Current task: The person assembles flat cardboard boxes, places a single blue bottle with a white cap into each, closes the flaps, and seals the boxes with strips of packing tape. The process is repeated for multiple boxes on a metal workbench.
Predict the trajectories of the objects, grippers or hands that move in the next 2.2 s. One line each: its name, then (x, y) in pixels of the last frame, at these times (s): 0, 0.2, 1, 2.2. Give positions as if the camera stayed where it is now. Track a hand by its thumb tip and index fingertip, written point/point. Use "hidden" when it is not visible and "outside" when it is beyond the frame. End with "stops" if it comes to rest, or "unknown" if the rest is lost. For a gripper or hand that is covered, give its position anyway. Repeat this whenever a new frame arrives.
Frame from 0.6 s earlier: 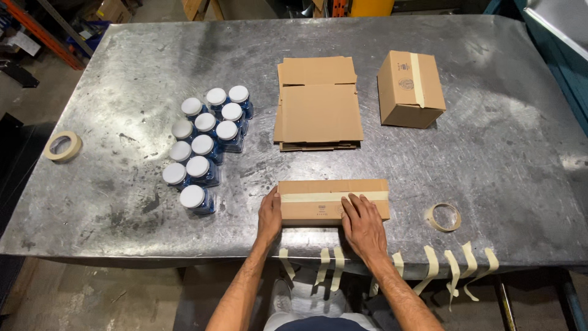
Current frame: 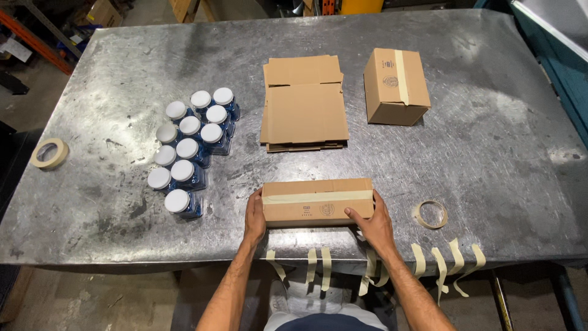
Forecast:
long taped cardboard box: (318, 202) (317, 203) (393, 170) (446, 106)
left hand: (257, 198)/(264, 189) (259, 192)/(258, 179) (347, 179)/(343, 173) (444, 142)/(428, 144)
right hand: (344, 212)/(373, 193) (348, 213)/(377, 208) (369, 190)/(398, 190) (470, 142)/(473, 145)

